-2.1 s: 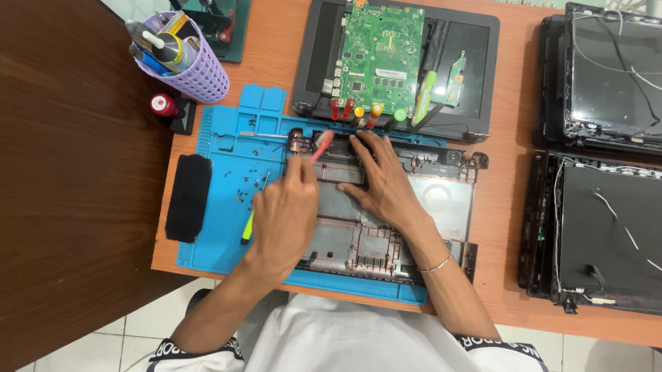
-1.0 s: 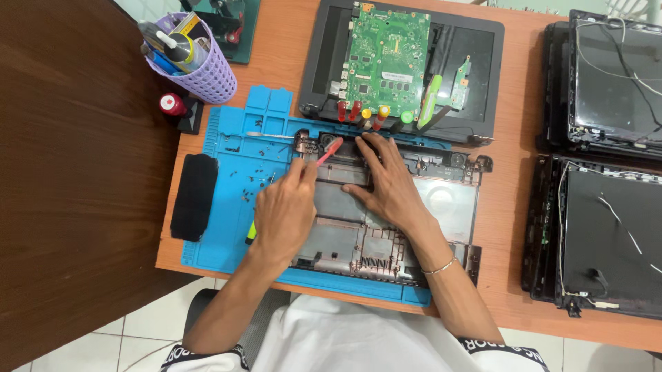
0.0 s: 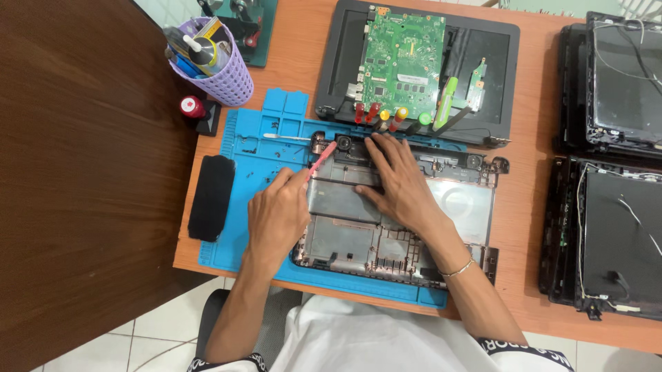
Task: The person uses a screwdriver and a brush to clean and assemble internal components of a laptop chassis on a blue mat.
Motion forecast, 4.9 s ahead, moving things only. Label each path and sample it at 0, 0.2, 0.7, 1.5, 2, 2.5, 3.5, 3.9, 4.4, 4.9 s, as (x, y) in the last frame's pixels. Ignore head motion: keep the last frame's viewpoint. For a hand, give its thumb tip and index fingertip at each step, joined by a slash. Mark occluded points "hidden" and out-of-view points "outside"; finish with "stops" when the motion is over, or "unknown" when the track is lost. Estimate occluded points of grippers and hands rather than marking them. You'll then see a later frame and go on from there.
pink toothbrush: (318, 162) (319, 168) (319, 167) (327, 176) (317, 178) (322, 183) (303, 188) (304, 186) stops
left hand: (303, 187)/(306, 174) (303, 188)/(307, 177) (301, 191)/(305, 176) (309, 206)/(313, 185) (306, 210)/(307, 189) (311, 212)/(311, 196) (285, 222)/(287, 197) (290, 225)/(288, 197) (299, 223)/(295, 199) (299, 221)/(294, 199)
right hand: (356, 192)/(368, 139) (348, 183)/(359, 134) stops

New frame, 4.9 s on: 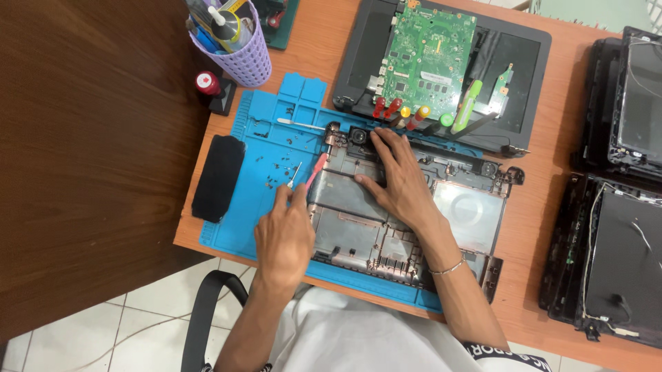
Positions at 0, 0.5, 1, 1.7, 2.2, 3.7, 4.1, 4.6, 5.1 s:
pink toothbrush: (313, 175) (314, 176) (314, 161) (321, 163) (319, 156) (319, 148) (320, 150) (319, 149) (316, 138)
left hand: (303, 212)/(299, 189) (300, 212)/(299, 189) (301, 199)/(300, 177) (308, 197)/(307, 176) (306, 193)/(304, 172) (307, 181)/(306, 157) (306, 181)/(305, 161) (301, 176)/(303, 157) (299, 157)/(303, 145)

